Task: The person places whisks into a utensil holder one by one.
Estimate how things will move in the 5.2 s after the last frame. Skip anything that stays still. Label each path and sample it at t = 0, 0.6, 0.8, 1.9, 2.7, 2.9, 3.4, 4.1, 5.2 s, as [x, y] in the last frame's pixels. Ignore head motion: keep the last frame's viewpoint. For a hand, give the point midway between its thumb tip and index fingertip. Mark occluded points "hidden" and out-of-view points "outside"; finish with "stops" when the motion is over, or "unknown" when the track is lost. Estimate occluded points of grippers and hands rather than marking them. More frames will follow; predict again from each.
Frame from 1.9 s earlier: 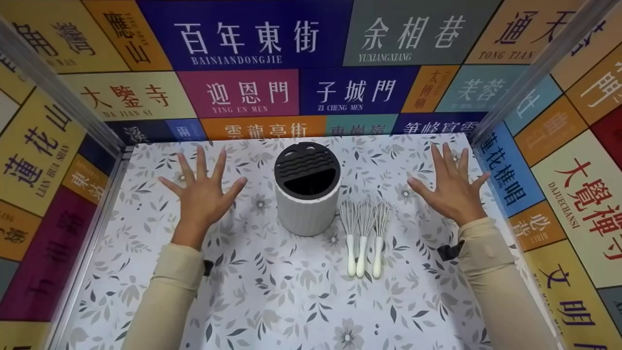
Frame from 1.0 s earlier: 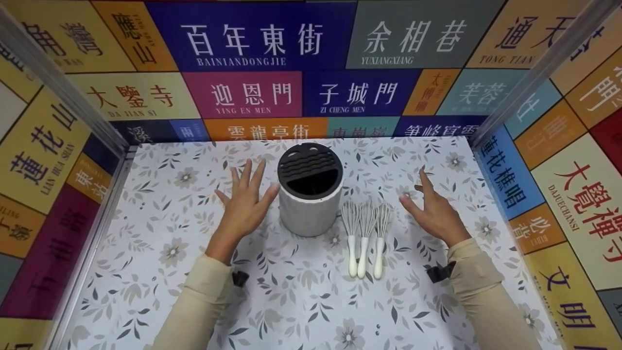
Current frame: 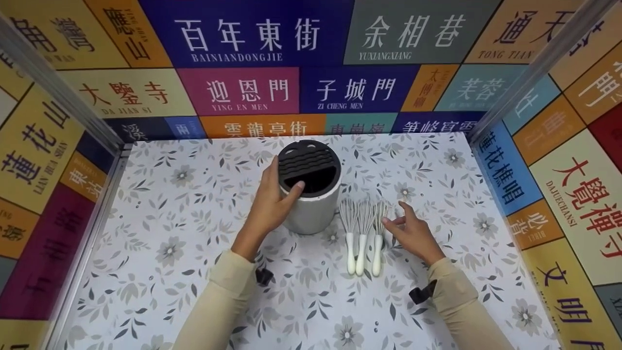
white-handled wire whisk: [378, 235] [378, 235] [378, 236] [379, 237] [379, 233] [381, 228] [379, 214] [366, 188] [345, 145]
right hand: [397, 205] [388, 221] [385, 226] [383, 231] [384, 223] [386, 218] [382, 204] [370, 178] [351, 135]

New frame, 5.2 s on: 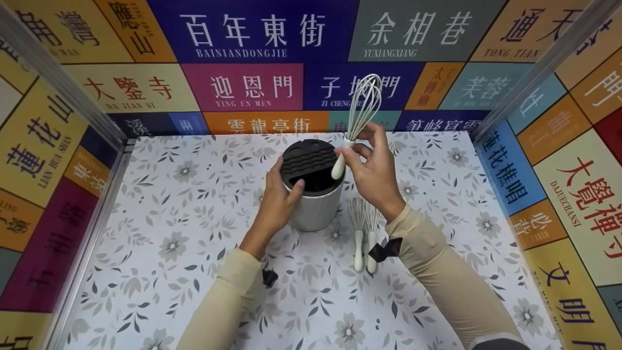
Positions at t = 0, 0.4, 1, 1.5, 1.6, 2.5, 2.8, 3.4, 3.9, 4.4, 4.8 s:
white-handled wire whisk: [349, 142] [342, 149] [336, 160] [333, 166] [331, 168] [329, 178] stops
right hand: [355, 132] [346, 140] [339, 149] [338, 150] [338, 150] [339, 150] [348, 150] [375, 155] [390, 174] [384, 202] [384, 211]

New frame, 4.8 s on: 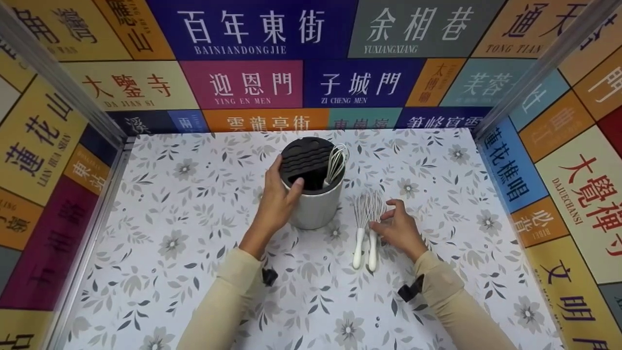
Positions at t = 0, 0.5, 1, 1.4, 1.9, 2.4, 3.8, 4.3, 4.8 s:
white-handled wire whisk: [373, 230] [374, 231] [375, 229] [378, 224] [379, 214] [379, 195] [342, 148] [337, 152] [328, 161]
right hand: [384, 208] [381, 224] [379, 229] [382, 220] [384, 208] [382, 189] [347, 144] [344, 143] [342, 141]

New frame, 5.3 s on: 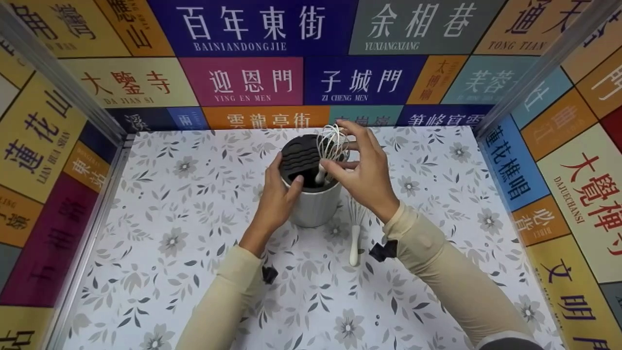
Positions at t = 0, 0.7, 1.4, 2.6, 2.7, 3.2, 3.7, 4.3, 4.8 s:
white-handled wire whisk: [356, 227] [356, 227] [356, 227] [356, 227] [356, 227] [354, 226] [355, 222] [357, 208] [358, 191]
right hand: [335, 136] [336, 146] [381, 151] [369, 201] [368, 202] [367, 204] [368, 201] [372, 184] [376, 164]

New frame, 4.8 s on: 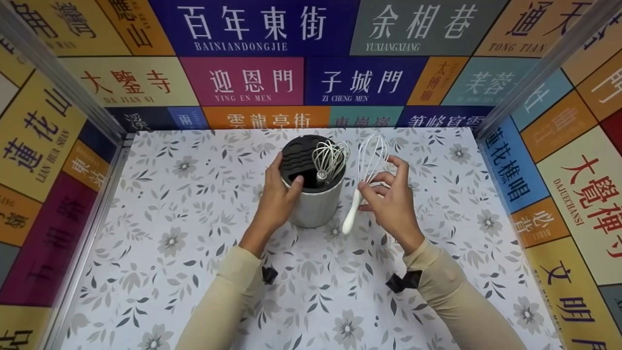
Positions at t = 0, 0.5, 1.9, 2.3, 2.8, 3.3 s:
white-handled wire whisk: [359, 192] [348, 175] [317, 156] [308, 152] [308, 156] [307, 162]
right hand: [376, 165] [372, 151] [338, 136] [328, 132] [326, 136] [316, 142]

